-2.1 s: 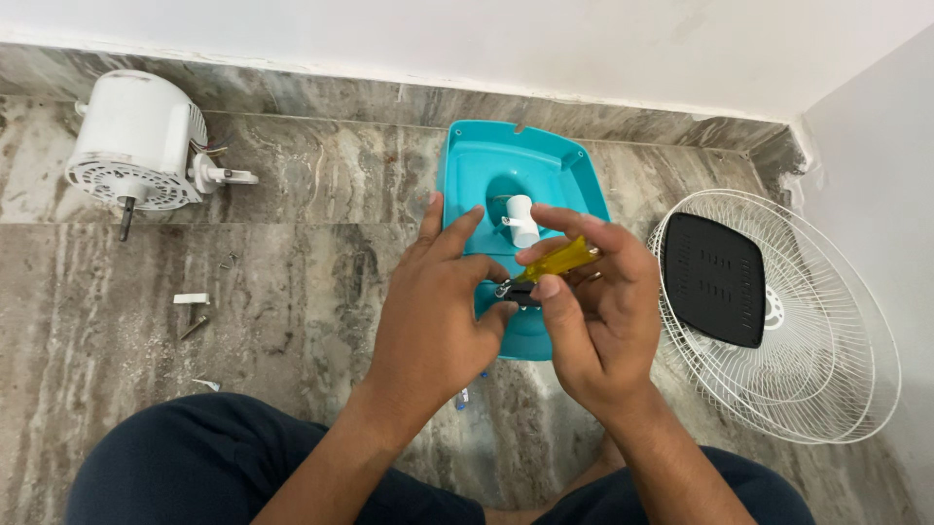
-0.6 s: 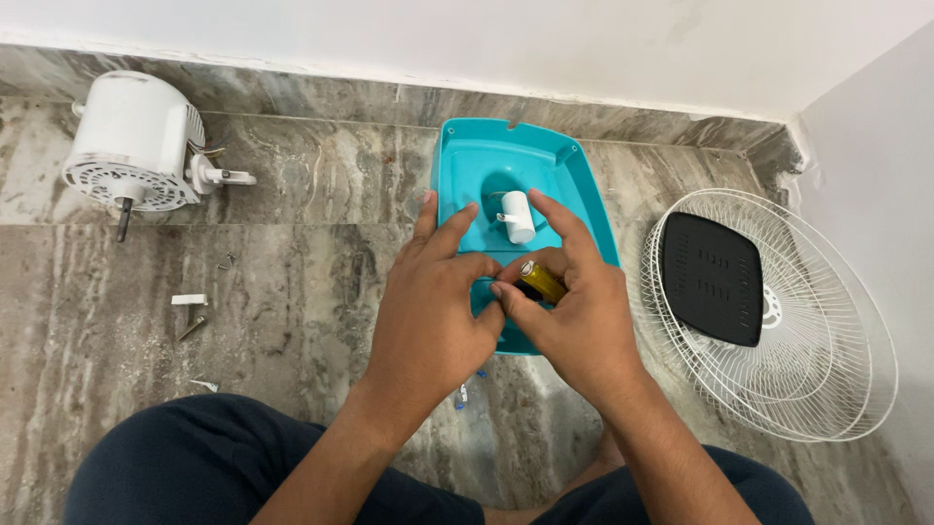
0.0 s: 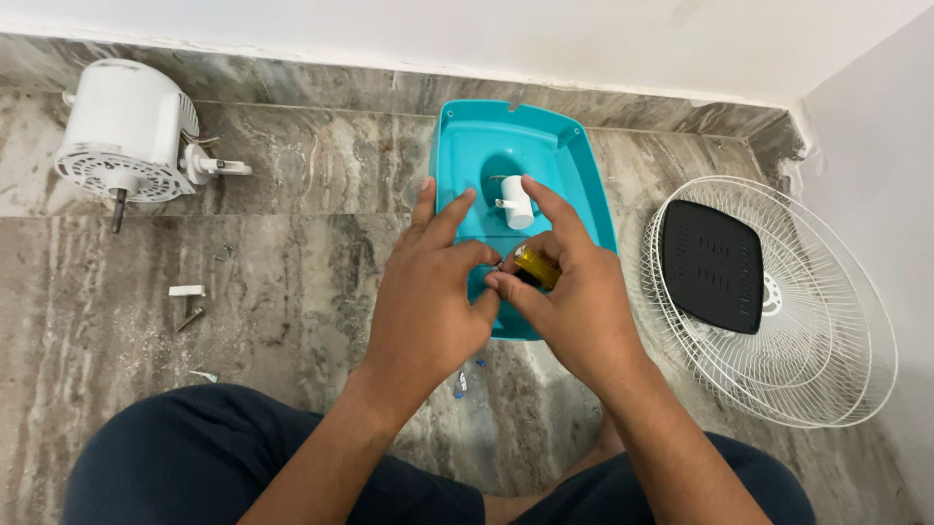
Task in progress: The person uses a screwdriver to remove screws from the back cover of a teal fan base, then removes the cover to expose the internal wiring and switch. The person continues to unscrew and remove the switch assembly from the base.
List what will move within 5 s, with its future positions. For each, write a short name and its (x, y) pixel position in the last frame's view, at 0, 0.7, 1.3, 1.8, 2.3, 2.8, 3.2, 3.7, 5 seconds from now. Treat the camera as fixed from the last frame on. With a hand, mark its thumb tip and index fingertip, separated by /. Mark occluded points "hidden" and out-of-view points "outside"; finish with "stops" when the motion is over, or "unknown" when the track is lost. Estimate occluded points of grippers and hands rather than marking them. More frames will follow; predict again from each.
yellow-handled screwdriver: (536, 267) (525, 263) (596, 229) (555, 246) (548, 251) (535, 250) (536, 246) (548, 246) (521, 259)
black switch assembly with white buttons: (527, 277) (524, 276) (528, 270) (517, 264) (508, 264) (503, 267) (513, 269) (512, 266) hidden
right hand: (494, 282)/(526, 178) (493, 282)/(520, 182) (560, 230)/(554, 205) (536, 254)/(548, 236) (523, 259)/(533, 240) (510, 261)/(518, 242) (511, 258)/(551, 182) (527, 255)/(582, 170) (484, 270)/(511, 243)

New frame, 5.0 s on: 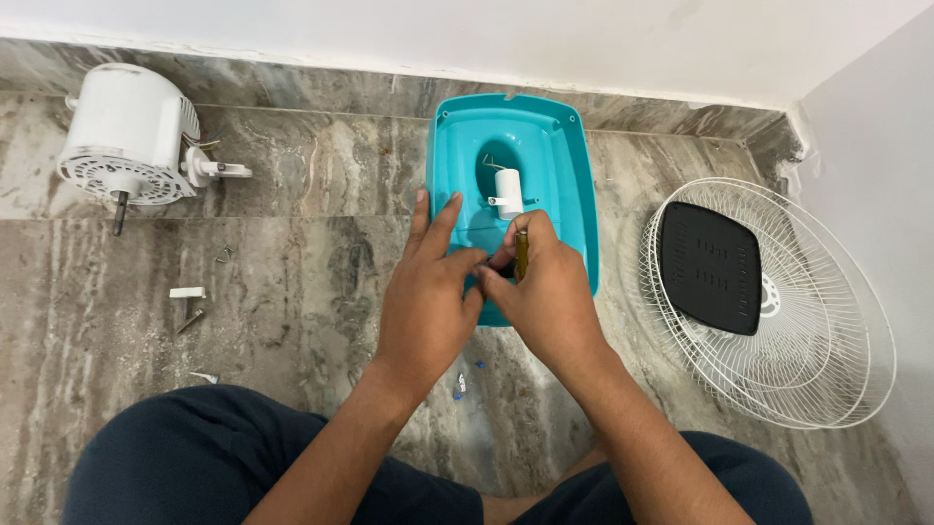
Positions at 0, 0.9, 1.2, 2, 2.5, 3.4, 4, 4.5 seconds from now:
yellow-handled screwdriver: (521, 260) (517, 269) (514, 264) (557, 253) (516, 281) (386, 292) (263, 237) (284, 235)
teal fan base: (512, 209) (514, 211) (515, 213) (495, 212) (476, 222) (480, 212) stops
black switch assembly with white buttons: hidden hidden hidden (495, 264) (467, 269) stops
left hand: (479, 280)/(486, 263) (471, 283)/(485, 264) (469, 287)/(483, 265) (469, 281)/(462, 270) (439, 280)/(430, 284) (322, 285)/(313, 286) (184, 258)/(181, 246) (199, 239)/(192, 227)
right hand: (484, 270)/(511, 243) (486, 277)/(505, 239) (488, 278)/(505, 239) (530, 253)/(547, 248) (492, 285)/(503, 280) (340, 270)/(337, 275) (244, 237)/(250, 238) (252, 235)/(257, 240)

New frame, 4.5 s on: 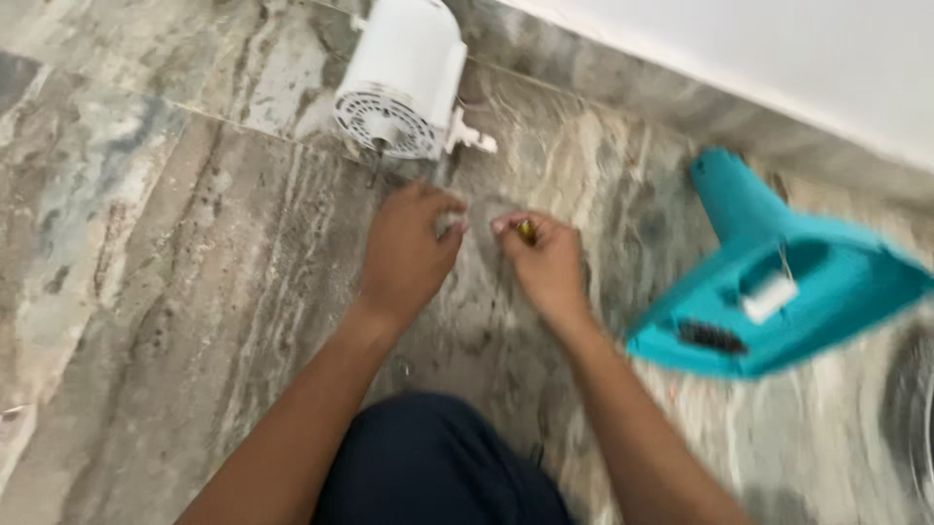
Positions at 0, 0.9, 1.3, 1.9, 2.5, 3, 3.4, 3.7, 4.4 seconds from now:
yellow-handled screwdriver: (525, 230) (880, 401) (904, 389) outside outside outside outside outside outside
teal fan base: (773, 295) (761, 288) (748, 271) (898, 339) (920, 354) (926, 351) outside stops
black switch assembly with white buttons: (711, 338) (727, 338) (717, 325) (858, 402) (876, 401) (912, 405) (924, 418) stops
small metal screw: hidden hidden hidden (930, 439) outside outside outside stops
left hand: (466, 219)/(463, 203) (710, 353)/(754, 337) (713, 336)/(735, 320) (867, 420)/(901, 393) (901, 426)/(928, 408) (929, 436)/(927, 419) outside stops
right hand: (495, 221)/(494, 225) (862, 395)/(888, 375) (877, 385)/(919, 366) outside outside outside outside outside outside

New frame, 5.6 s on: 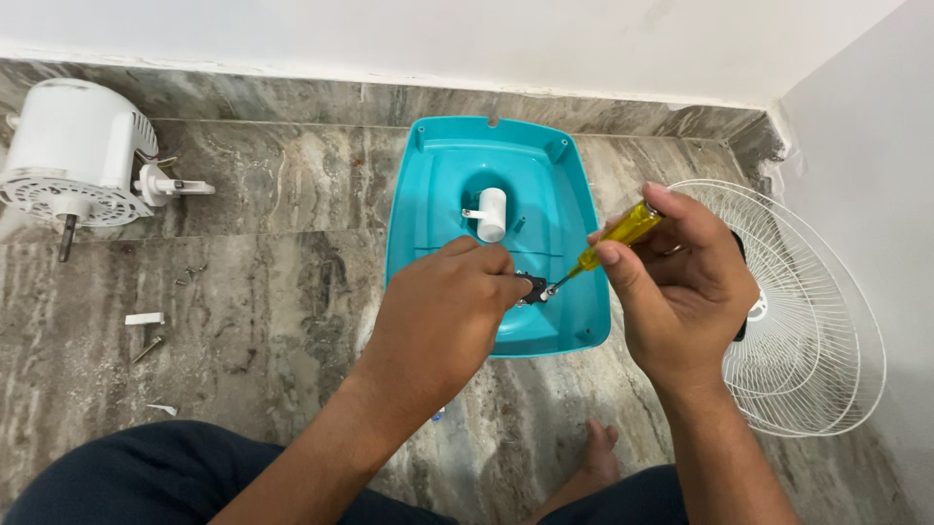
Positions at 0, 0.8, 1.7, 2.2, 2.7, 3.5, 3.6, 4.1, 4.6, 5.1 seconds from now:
right hand: (605, 246)/(644, 189) (608, 245)/(648, 190) (596, 253)/(644, 203) (603, 256)/(656, 200) (615, 252)/(647, 203) (606, 258)/(649, 211) (613, 256)/(649, 212) (613, 250)/(653, 205) (606, 255)/(659, 216) (607, 256)/(660, 204)

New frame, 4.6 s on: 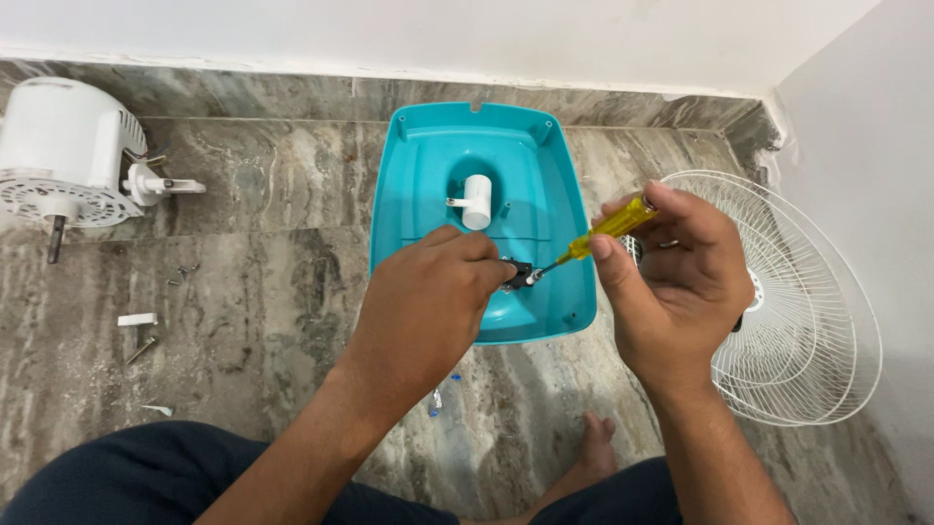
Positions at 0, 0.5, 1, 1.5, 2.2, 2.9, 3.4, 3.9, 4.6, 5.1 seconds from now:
right hand: (593, 240)/(645, 199) (595, 241)/(646, 187) (598, 239)/(646, 195) (584, 247)/(640, 190) (607, 239)/(653, 197) (625, 238)/(667, 186) (615, 241)/(655, 186) (597, 237)/(651, 184) (608, 248)/(654, 182) (601, 250)/(642, 183)

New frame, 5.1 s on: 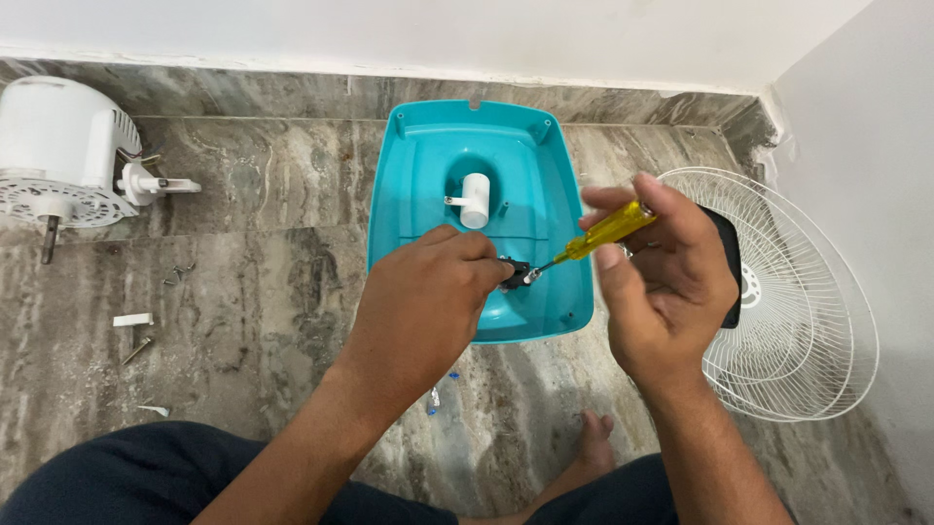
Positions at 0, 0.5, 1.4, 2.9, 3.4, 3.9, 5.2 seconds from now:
yellow-handled screwdriver: (598, 235) (599, 236) (525, 275) (546, 304) (433, 314) (250, 282) (256, 247)
teal fan base: (480, 222) (480, 220) (463, 213) (461, 235) stops
black switch assembly with white buttons: (515, 273) (515, 271) (492, 271) hidden (413, 350) stops
small metal screw: (534, 273) (534, 270) hidden (504, 277) (389, 292) hidden hidden
left hand: (491, 282)/(505, 271) (486, 281)/(506, 273) (465, 294)/(482, 275) (465, 309)/(476, 297) (376, 302)/(377, 297) (181, 289)/(174, 294) (213, 248)/(225, 253)
right hand: (600, 248)/(642, 180) (618, 246)/(651, 174) (506, 289)/(511, 269) (515, 280)/(514, 272) (402, 295)/(401, 293) (214, 289)/(217, 291) (243, 250)/(245, 246)

